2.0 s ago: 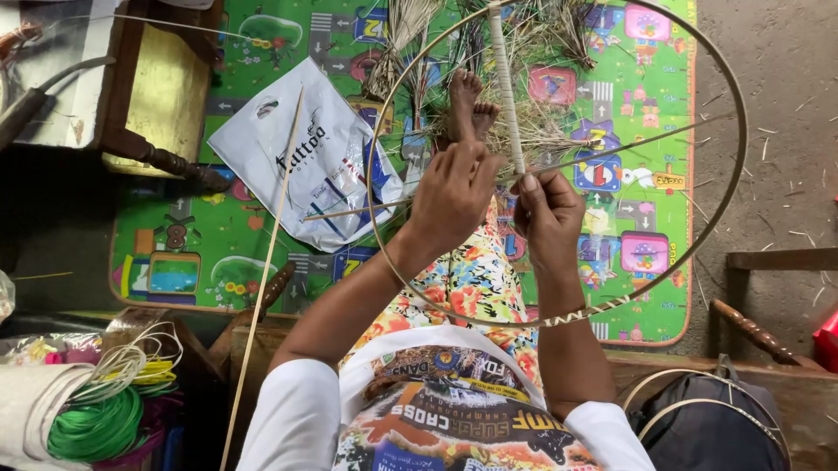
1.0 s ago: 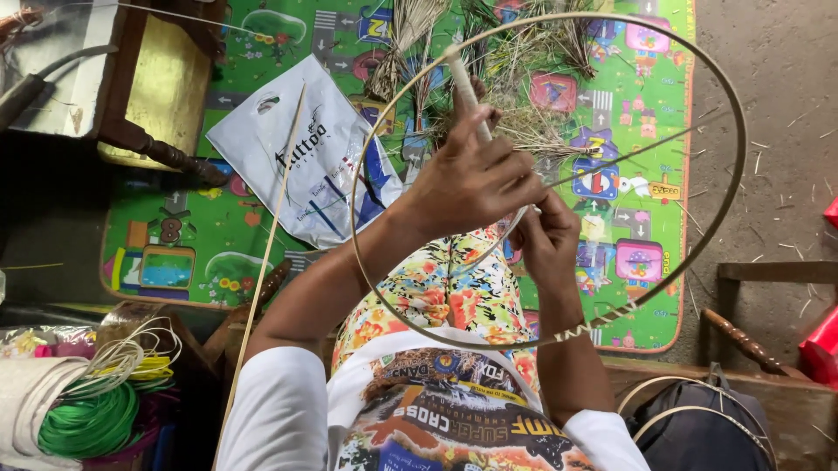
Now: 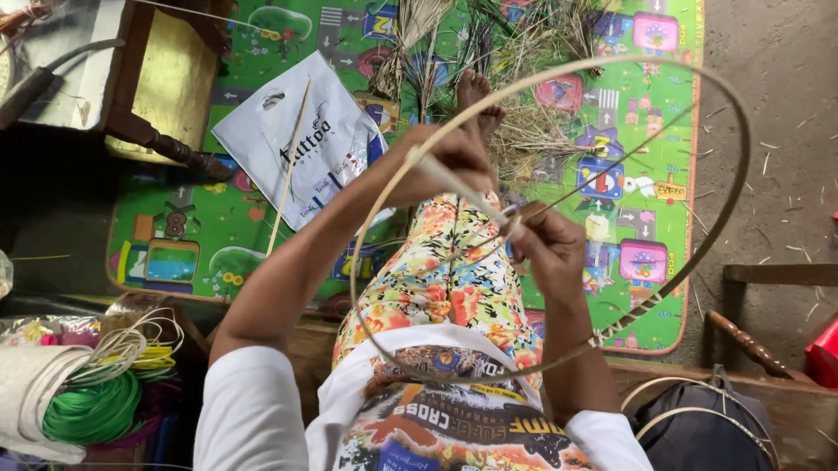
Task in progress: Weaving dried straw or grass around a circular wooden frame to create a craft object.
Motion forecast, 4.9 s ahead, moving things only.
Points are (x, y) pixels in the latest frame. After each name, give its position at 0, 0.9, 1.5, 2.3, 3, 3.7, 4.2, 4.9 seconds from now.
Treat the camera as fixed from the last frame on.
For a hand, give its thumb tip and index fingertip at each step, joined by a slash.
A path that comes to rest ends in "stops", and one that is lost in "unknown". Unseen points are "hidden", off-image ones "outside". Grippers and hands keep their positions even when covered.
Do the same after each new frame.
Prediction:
wooden hoop frame with wrapped central stick: (504, 220) (502, 249) (576, 271) (524, 229) (546, 174) (636, 114) (653, 124) (558, 166)
thin pale weaving strip: (524, 220) (508, 249) (423, 184) (497, 254) (547, 190) (622, 117) (626, 124) (576, 176)
left hand: (491, 190)/(490, 173) (513, 253)/(517, 253) (339, 139)/(329, 139) (521, 246)/(530, 239) (530, 172)/(523, 177) (469, 266)/(465, 268) (425, 233)/(430, 198) (533, 167)/(535, 166)
right hand: (511, 222)/(509, 232) (496, 249)/(522, 232) (573, 272)/(588, 256) (531, 231)/(532, 227) (547, 203)/(535, 207) (631, 130)/(630, 118) (646, 137)/(638, 138) (548, 193)/(550, 189)

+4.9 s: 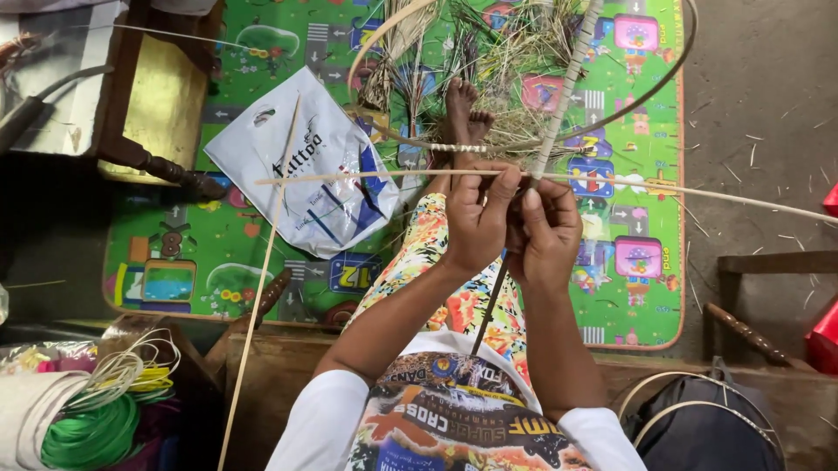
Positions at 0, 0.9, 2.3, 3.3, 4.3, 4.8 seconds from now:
wooden hoop frame with wrapped central stick: (540, 167) (545, 172) (536, 208) (520, 224) (528, 185) (540, 176)
thin pale weaving strip: (557, 177) (549, 180) (554, 215) (549, 228) (547, 198) (557, 186)
left hand: (513, 170)/(515, 169) (520, 182)/(513, 180) (518, 222)/(517, 236) (509, 248)/(504, 247) (503, 194)/(495, 205) (525, 215)/(527, 201)
right hand: (532, 195)/(534, 191) (538, 199)/(540, 198) (531, 242)/(535, 234) (522, 255)/(521, 244) (529, 219)/(526, 208) (540, 208)/(539, 192)

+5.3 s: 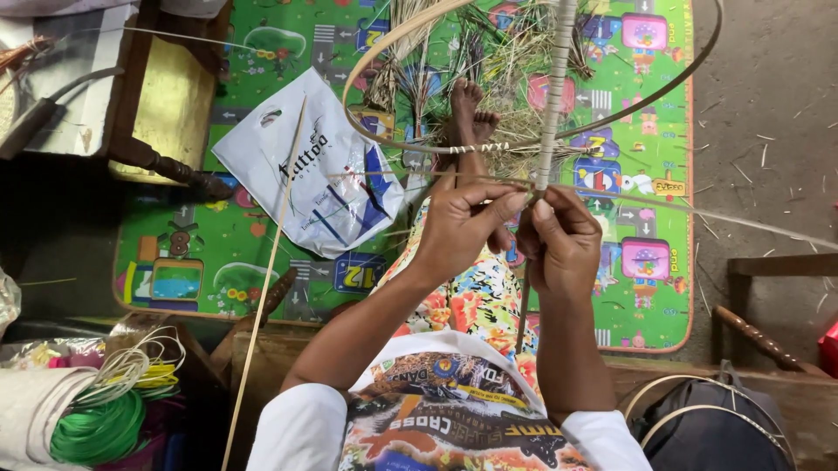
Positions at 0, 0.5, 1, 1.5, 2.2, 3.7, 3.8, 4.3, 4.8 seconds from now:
wooden hoop frame with wrapped central stick: (542, 175) (539, 166) (547, 161) (538, 171) (545, 167) (557, 155) (557, 155) (556, 155) (546, 145)
thin pale weaving strip: (563, 188) (556, 182) (568, 175) (563, 179) (565, 175) (577, 167) (578, 167) (578, 167) (548, 161)
left hand: (522, 201)/(528, 194) (524, 199)/(526, 184) (513, 203)/(521, 188) (515, 182)/(516, 186) (522, 175)/(530, 166) (539, 177)/(538, 171) (546, 175)/(545, 166) (544, 178)/(546, 167) (546, 170)/(542, 162)
right hand: (539, 204)/(539, 193) (540, 191)/(542, 184) (547, 187)/(546, 179) (539, 195)/(539, 184) (545, 196)/(543, 182) (554, 179)/(558, 167) (554, 179)/(557, 167) (552, 180)/(558, 172) (535, 176)/(548, 167)

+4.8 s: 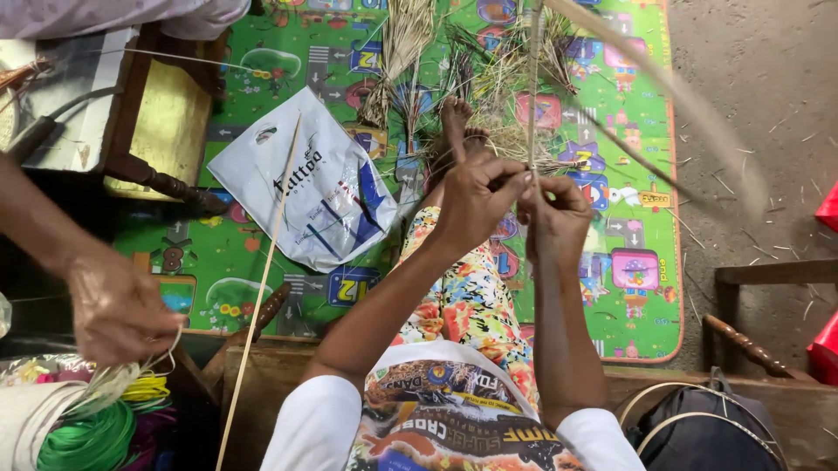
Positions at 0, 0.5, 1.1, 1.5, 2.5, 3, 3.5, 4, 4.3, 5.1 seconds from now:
wooden hoop frame with wrapped central stick: (533, 157) (512, 143) (510, 142) (512, 142) (497, 136) (505, 143) (507, 144) (505, 145) (515, 145) (508, 156)
thin pale weaving strip: (534, 171) (530, 147) (518, 169) (511, 160) (510, 144) (505, 161) (525, 151) (522, 150) (525, 152) (496, 165)
left hand: (533, 180)/(529, 173) (510, 156)/(510, 158) (499, 155)/(501, 151) (509, 159)/(505, 151) (493, 153)/(490, 152) (502, 163)/(493, 156) (501, 166)/(502, 163) (494, 165)/(496, 162) (489, 166)/(490, 167) (507, 176)/(502, 173)
right hand: (523, 186)/(536, 178) (526, 187)/(503, 186) (517, 182)/(505, 185) (507, 184)/(515, 177) (509, 185)/(492, 190) (502, 187)/(504, 186) (499, 187)/(511, 168) (496, 189)/(509, 162) (505, 191)/(515, 167) (501, 201)/(512, 180)

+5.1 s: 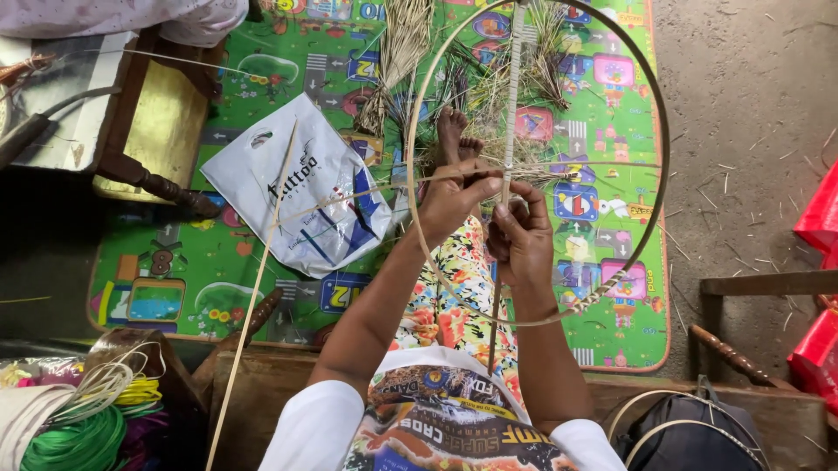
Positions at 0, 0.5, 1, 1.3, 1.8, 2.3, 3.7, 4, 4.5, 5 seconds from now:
thin pale weaving strip: (498, 170) (511, 166) (505, 176) (502, 165) (496, 169) (514, 162) (505, 161) (510, 158) (505, 169) (508, 181)
left hand: (509, 180)/(503, 178) (505, 177)/(503, 174) (491, 168)/(492, 176) (501, 170)/(499, 177) (501, 175)/(461, 110) (512, 181)/(507, 178) (513, 178)/(512, 179) (508, 177)/(506, 182) stops
right hand: (501, 206)/(512, 185) (512, 200)/(492, 196) (513, 197)/(500, 199) (507, 198)/(504, 196) (495, 199)/(508, 174) (507, 197)/(500, 194) (508, 197)/(518, 183) (507, 198)/(519, 180) (519, 195)/(504, 198) (510, 194)/(513, 193)

